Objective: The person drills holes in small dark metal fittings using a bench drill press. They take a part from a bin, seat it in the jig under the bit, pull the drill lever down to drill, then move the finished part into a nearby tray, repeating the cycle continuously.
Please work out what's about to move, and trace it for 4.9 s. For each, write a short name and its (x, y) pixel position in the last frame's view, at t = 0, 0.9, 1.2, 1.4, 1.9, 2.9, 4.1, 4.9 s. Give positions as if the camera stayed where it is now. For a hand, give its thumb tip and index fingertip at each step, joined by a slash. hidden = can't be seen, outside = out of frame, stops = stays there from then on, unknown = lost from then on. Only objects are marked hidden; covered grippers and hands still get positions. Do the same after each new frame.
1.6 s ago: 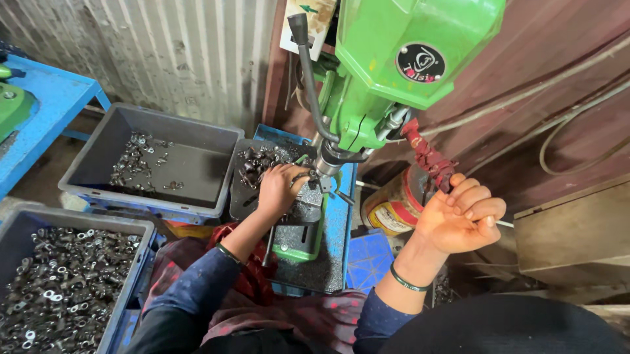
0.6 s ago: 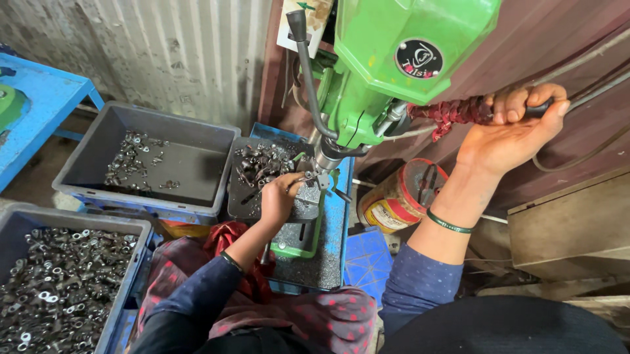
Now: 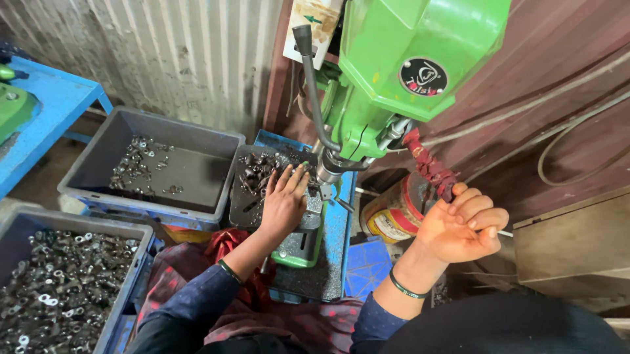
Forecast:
drill feed lever wrapped in red cloth: (443, 179) (467, 155) (481, 126) (480, 127) (480, 130) (480, 130) (475, 139) (484, 117)
small dark metal fitting: hidden hidden hidden hidden (283, 179) (308, 186) (296, 174) (310, 187)
left hand: (302, 196)/(305, 172) (305, 185)/(303, 183) (238, 157)/(233, 151) (267, 175)/(274, 171) (286, 185)/(290, 173) (315, 189)/(306, 183) (296, 172)/(292, 169) (308, 191)/(303, 183)
right hand: (494, 227)/(474, 227) (552, 178)/(516, 178) (578, 127)/(538, 129) (579, 128)/(538, 129) (572, 129)/(536, 133) (573, 132)/(536, 134) (568, 145)/(531, 148) (584, 108)/(540, 111)

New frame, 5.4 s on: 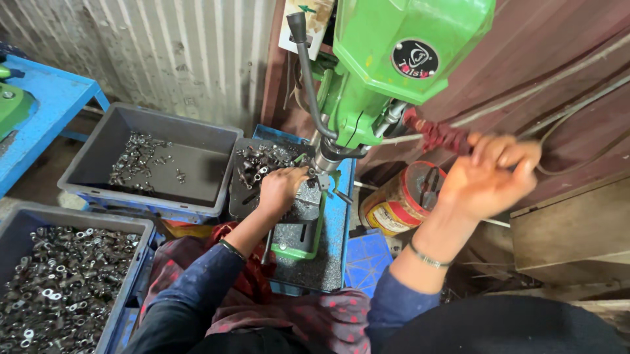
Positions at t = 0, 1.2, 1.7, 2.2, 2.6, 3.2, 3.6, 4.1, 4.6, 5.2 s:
drill feed lever wrapped in red cloth: (458, 143) (480, 96) (477, 104) (475, 107) (476, 108) (438, 163) (435, 167) (476, 102) (477, 102) (438, 164)
left hand: (307, 179)/(306, 170) (274, 161)/(277, 155) (253, 175)/(237, 167) (299, 179)/(296, 165) (311, 182)/(301, 174) (315, 177)/(299, 167) (278, 167)/(264, 154) (301, 170)/(297, 179) (307, 184)/(304, 175) (308, 178)/(306, 169)
right hand: (533, 163)/(503, 166) (561, 78)/(534, 91) (563, 92)/(532, 102) (560, 93)/(533, 104) (561, 94)/(532, 106) (491, 206)/(470, 206) (486, 210)/(466, 208) (571, 82)/(535, 90) (570, 87)/(535, 93) (497, 206)/(473, 208)

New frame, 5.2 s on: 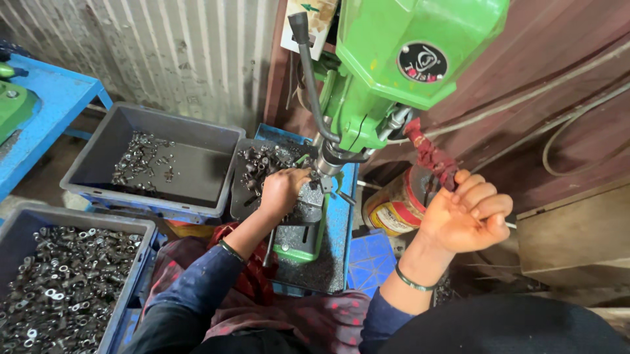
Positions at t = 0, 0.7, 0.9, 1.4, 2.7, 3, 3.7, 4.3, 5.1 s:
drill feed lever wrapped in red cloth: (444, 168) (460, 146) (482, 114) (481, 115) (469, 130) (440, 160) (480, 119) (484, 104) (441, 165)
left hand: (309, 179)/(308, 171) (310, 180)/(309, 172) (298, 173)/(298, 167) (247, 149)/(250, 146) (308, 178)/(309, 164) (305, 188)/(305, 162) (302, 169)/(298, 173) (306, 180)/(302, 175) (302, 186)/(306, 166)
right hand: (507, 214)/(481, 215) (546, 175)/(513, 174) (578, 115)/(540, 122) (580, 112)/(539, 119) (555, 144)/(522, 154) (487, 194)/(463, 192) (574, 117)/(534, 126) (588, 90)/(546, 94) (506, 212)/(481, 208)

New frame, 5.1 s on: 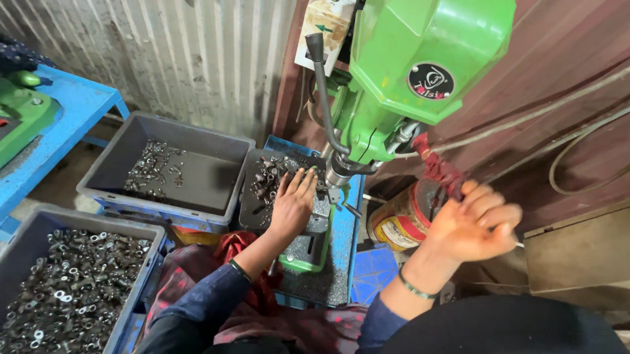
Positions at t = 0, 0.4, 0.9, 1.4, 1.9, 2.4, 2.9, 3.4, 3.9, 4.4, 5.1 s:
drill feed lever wrapped in red cloth: (448, 178) (447, 181) (488, 134) (488, 128) (490, 129) (488, 132) (473, 157) (448, 183) (452, 180) (488, 123) (475, 154)
left hand: (309, 196)/(313, 176) (304, 192)/(313, 174) (303, 183)/(301, 180) (291, 193)/(273, 185) (288, 178)/(281, 166) (318, 196)/(317, 182) (321, 195)/(315, 187) (321, 192)/(315, 184) (314, 188)/(313, 185) (311, 190)/(306, 182) (308, 201)/(311, 186)
right hand: (513, 226)/(488, 221) (500, 231)/(480, 228) (581, 134)/(541, 140) (586, 124)/(544, 128) (588, 126)/(544, 130) (584, 129)/(543, 134) (557, 180)/(522, 182) (504, 231)/(479, 227) (516, 223)/(491, 219) (587, 112)/(547, 117) (565, 170)/(526, 171)

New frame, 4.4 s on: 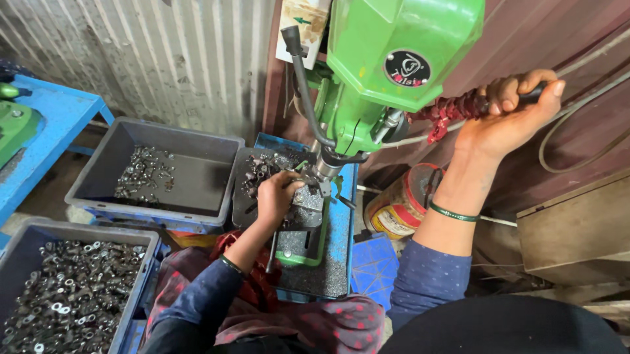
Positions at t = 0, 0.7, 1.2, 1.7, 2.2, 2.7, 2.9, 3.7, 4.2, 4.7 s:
drill feed lever wrapped in red cloth: (471, 104) (459, 136) (458, 136) (444, 161) (435, 170) (470, 115) (471, 116) (469, 121) (470, 122) (436, 170)
small dark metal fitting: (306, 180) (309, 183) (309, 183) (310, 182) (305, 178) (292, 176) hidden hidden hidden hidden
small dark metal fitting: hidden hidden hidden hidden hidden hidden hidden (295, 178) (307, 182) (309, 182)
left hand: (302, 183)/(297, 176) (300, 195)/(302, 179) (308, 207)/(302, 177) (305, 203)/(303, 172) (285, 190)/(285, 176) (289, 177)/(288, 174) (251, 169)/(241, 158) (302, 180)/(297, 168) (319, 186)/(310, 178) (314, 188)/(304, 179)
right hand: (564, 87)/(527, 94) (545, 146)/(509, 150) (544, 145)/(509, 150) (504, 200)/(479, 198) (486, 215)/(466, 214) (562, 112)/(519, 121) (563, 111)/(521, 118) (559, 117)/(519, 126) (562, 118)/(519, 125) (489, 215)/(468, 215)

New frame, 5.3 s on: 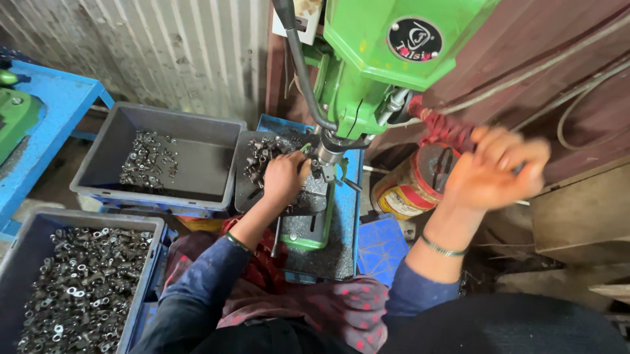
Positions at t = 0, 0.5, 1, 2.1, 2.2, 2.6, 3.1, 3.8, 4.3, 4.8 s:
drill feed lever wrapped in red cloth: (461, 137) (486, 91) (479, 105) (448, 150) (459, 136) (491, 78) (448, 150) (490, 73) (490, 80) (492, 79)
left hand: (310, 163)/(302, 164) (308, 172)/(304, 163) (309, 182)/(310, 161) (291, 167)/(290, 153) (301, 169)/(300, 156) (305, 169)/(303, 161) (308, 165)/(307, 157) (266, 154)/(263, 145) (275, 160)/(270, 152) (278, 168)/(272, 154)
right hand: (541, 167)/(508, 164) (595, 82)/(543, 94) (586, 106)/(538, 114) (513, 193)/(486, 189) (540, 170)/(504, 167) (597, 50)/(561, 57) (514, 195)/(485, 190) (605, 50)/(558, 55) (605, 62)/(553, 69) (603, 62)/(555, 69)

